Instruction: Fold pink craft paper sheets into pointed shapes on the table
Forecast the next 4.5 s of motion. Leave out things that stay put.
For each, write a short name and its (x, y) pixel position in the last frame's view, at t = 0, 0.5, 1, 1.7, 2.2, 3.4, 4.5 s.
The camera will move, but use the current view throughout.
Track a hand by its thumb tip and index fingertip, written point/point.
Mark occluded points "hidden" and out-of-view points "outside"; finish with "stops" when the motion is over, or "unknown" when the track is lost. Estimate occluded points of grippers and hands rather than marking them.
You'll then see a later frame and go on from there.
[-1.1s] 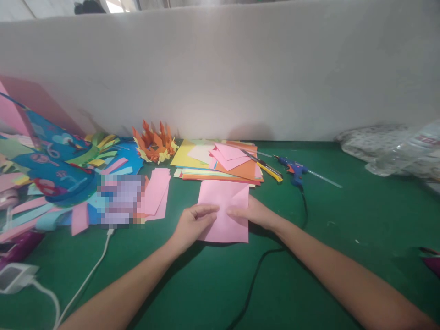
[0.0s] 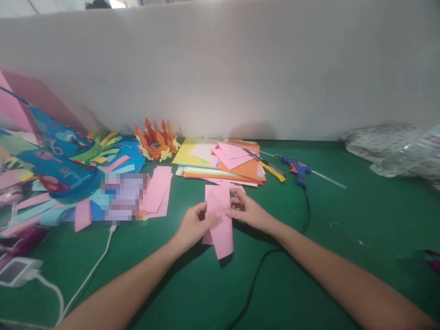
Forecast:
left hand: (221, 211)/(221, 210) (222, 213)/(208, 192) (219, 211)/(202, 207) (221, 216)/(208, 214) (216, 213)/(216, 211) (208, 212)/(212, 213) (200, 229)/(212, 211)
right hand: (225, 211)/(224, 194) (225, 212)/(223, 209) (225, 212)/(223, 209) (224, 210)/(225, 209) (224, 209)/(226, 208) (215, 235)/(214, 238) (212, 251)/(209, 255)

